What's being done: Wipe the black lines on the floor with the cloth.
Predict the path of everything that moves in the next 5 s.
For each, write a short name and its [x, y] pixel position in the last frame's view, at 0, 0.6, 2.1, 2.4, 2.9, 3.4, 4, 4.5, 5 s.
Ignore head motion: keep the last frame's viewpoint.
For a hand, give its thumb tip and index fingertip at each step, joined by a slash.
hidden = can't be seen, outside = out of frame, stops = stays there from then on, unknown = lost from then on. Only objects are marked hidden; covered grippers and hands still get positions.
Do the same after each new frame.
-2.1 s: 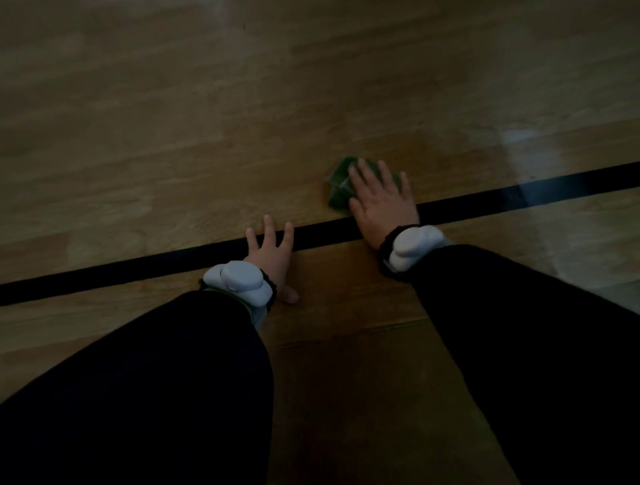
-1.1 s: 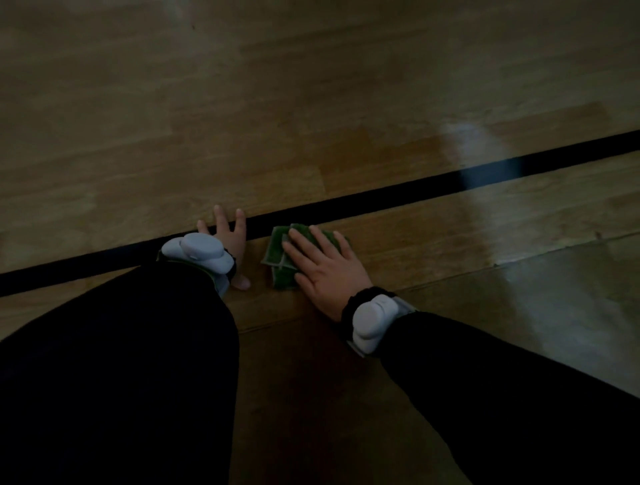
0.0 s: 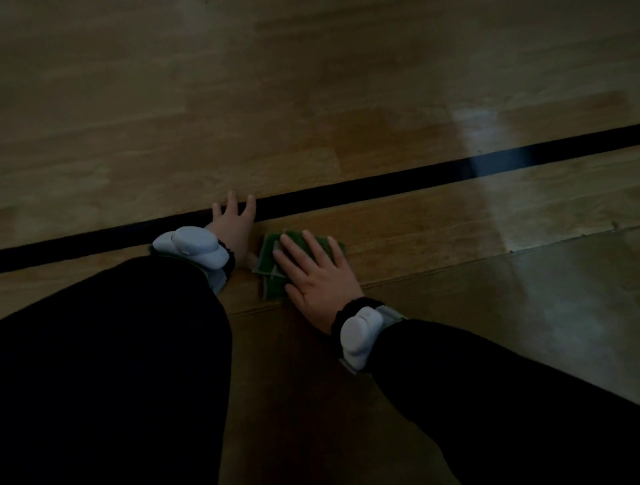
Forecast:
folded green cloth: [293, 262] [287, 256] [252, 182] [253, 178] [208, 195] [307, 127] [164, 181] [239, 149] [191, 211]
left hand: [249, 254]/[252, 195] [180, 296]/[162, 219] [182, 296]/[166, 217] [180, 292]/[169, 217] [181, 297]/[170, 218] [181, 297]/[171, 217] [183, 267]/[173, 213] [182, 297]/[172, 215] [178, 260]/[171, 219]
right hand: [284, 283]/[273, 245] [282, 273]/[270, 236] [244, 198]/[240, 167] [240, 195]/[241, 163] [203, 207]/[192, 178] [292, 138]/[305, 110] [154, 195]/[145, 167] [230, 162]/[234, 134] [174, 237]/[171, 203]

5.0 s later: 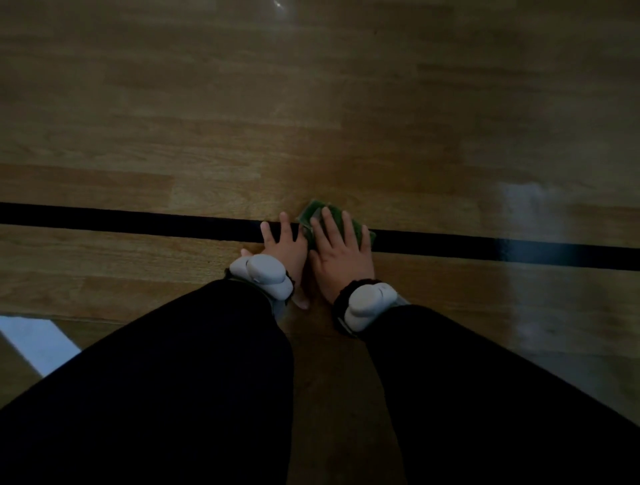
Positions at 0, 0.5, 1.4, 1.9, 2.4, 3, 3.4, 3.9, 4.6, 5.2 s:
folded green cloth: [331, 226] [330, 228] [259, 247] [260, 244] [181, 298] [268, 173] [246, 163] [208, 167] [203, 201] [199, 200]
left hand: [305, 268]/[303, 226] [213, 308]/[216, 224] [217, 307]/[217, 223] [174, 291]/[175, 213] [159, 262]/[175, 211] [165, 284]/[175, 212] [165, 283]/[175, 211] [160, 282]/[170, 210] [163, 283]/[171, 211] [75, 309]/[78, 225]
right hand: [310, 246]/[313, 214] [311, 246]/[313, 213] [249, 266]/[240, 232] [250, 258]/[244, 226] [171, 323]/[158, 290] [259, 186]/[261, 159] [232, 174]/[240, 148] [200, 180]/[199, 153] [188, 218]/[189, 187] [185, 214]/[186, 185]

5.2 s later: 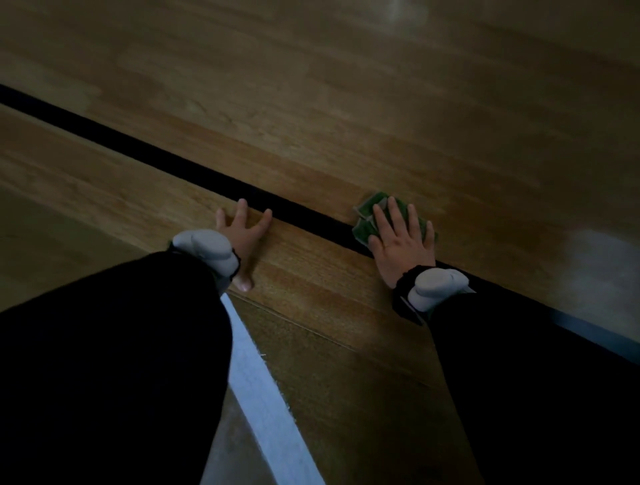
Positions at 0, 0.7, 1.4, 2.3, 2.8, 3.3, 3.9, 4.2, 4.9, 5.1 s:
folded green cloth: [388, 222] [311, 180] [329, 187] [347, 247] [318, 292] [442, 316] outside outside outside outside
left hand: [249, 289]/[269, 209] [252, 288]/[273, 212] [251, 288]/[260, 204] [251, 286]/[253, 206] [251, 282]/[267, 212] [361, 275]/[367, 236] outside outside outside outside
right hand: [372, 232]/[377, 202] [295, 193]/[299, 164] [311, 201]/[318, 171] [331, 262]/[336, 231] [325, 308]/[309, 279] [450, 331]/[432, 300] outside outside outside outside

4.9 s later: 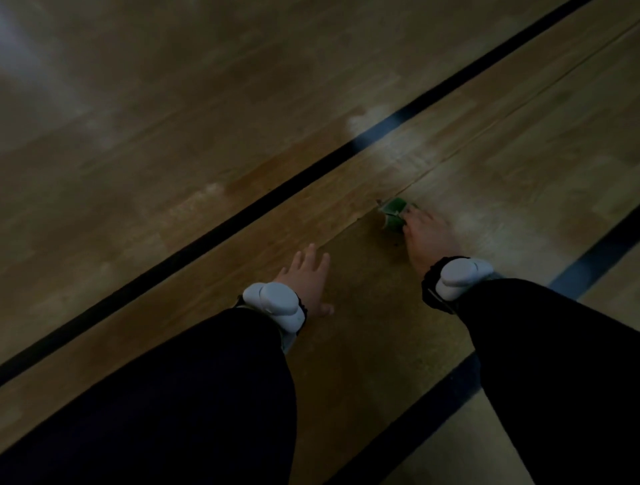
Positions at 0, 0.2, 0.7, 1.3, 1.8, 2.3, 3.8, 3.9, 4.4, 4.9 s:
folded green cloth: [399, 215] [389, 209] [386, 219] [324, 262] [388, 233] [330, 300] [438, 277] [437, 282] [370, 343] [379, 300]
left hand: [332, 306]/[328, 248] [328, 307]/[322, 252] [308, 329]/[310, 266] [307, 330]/[298, 274] [297, 349]/[291, 287] [314, 356]/[304, 296] [307, 365]/[300, 301] [312, 367]/[305, 302] [333, 373]/[326, 305] [291, 369]/[280, 309]
right hand: [407, 222]/[403, 208] [387, 219]/[387, 201] [368, 228]/[374, 205] [316, 277]/[311, 249] [372, 245]/[379, 221] [319, 320]/[312, 288] [424, 288]/[432, 262] [422, 295]/[432, 268] [363, 374]/[363, 345] [362, 315]/[367, 283]

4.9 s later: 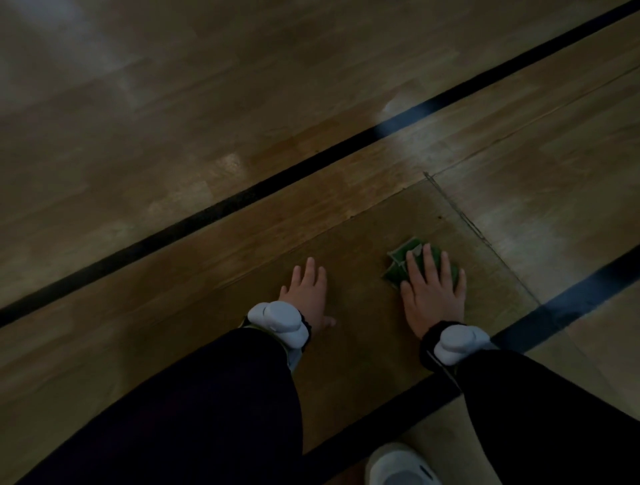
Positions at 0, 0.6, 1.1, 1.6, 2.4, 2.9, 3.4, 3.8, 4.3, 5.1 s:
folded green cloth: [420, 266] [312, 368] [334, 252] [297, 270] [237, 300] [252, 309] [219, 326] [311, 346] [214, 342] [229, 411]
left hand: [329, 318]/[322, 263] [306, 307]/[307, 266] [282, 307]/[277, 270] [265, 297]/[250, 269] [270, 284]/[251, 264] [280, 303]/[270, 275] [251, 313]/[238, 288] [346, 371]/[357, 336] [247, 339]/[238, 309] [260, 413]/[253, 377]
right hand: [402, 278]/[409, 250] [316, 381]/[304, 356] [325, 265]/[321, 235] [271, 306]/[252, 278] [325, 251]/[326, 221] [324, 249]/[326, 221] [318, 247]/[325, 224] [318, 248]/[326, 224] [314, 245]/[327, 227] [181, 306]/[179, 278]

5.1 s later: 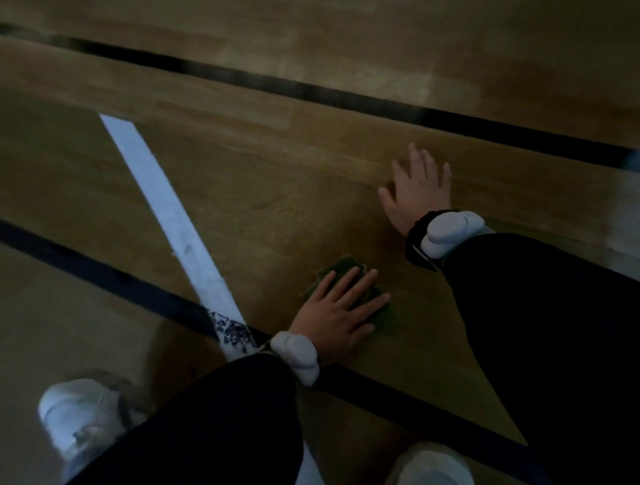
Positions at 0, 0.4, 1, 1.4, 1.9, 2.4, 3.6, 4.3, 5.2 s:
folded green cloth: [350, 295] [261, 276] [314, 273] [236, 261] [302, 264] [234, 195] [205, 178] [308, 173] [121, 3]
left hand: [373, 322]/[385, 290] [295, 278]/[284, 246] [333, 287]/[337, 254] [264, 256]/[248, 232] [331, 286]/[334, 254] [263, 191]/[248, 171] [230, 180]/[221, 159] [299, 174]/[309, 157] [104, 5]/outside
right hand: [383, 186]/[396, 161] [355, 190]/[366, 163] [397, 181]/[413, 157] [356, 181]/[370, 161] [353, 172]/[366, 149] [404, 173]/[418, 151] [376, 173]/[393, 147] [350, 147]/[363, 113] outside/[129, 6]

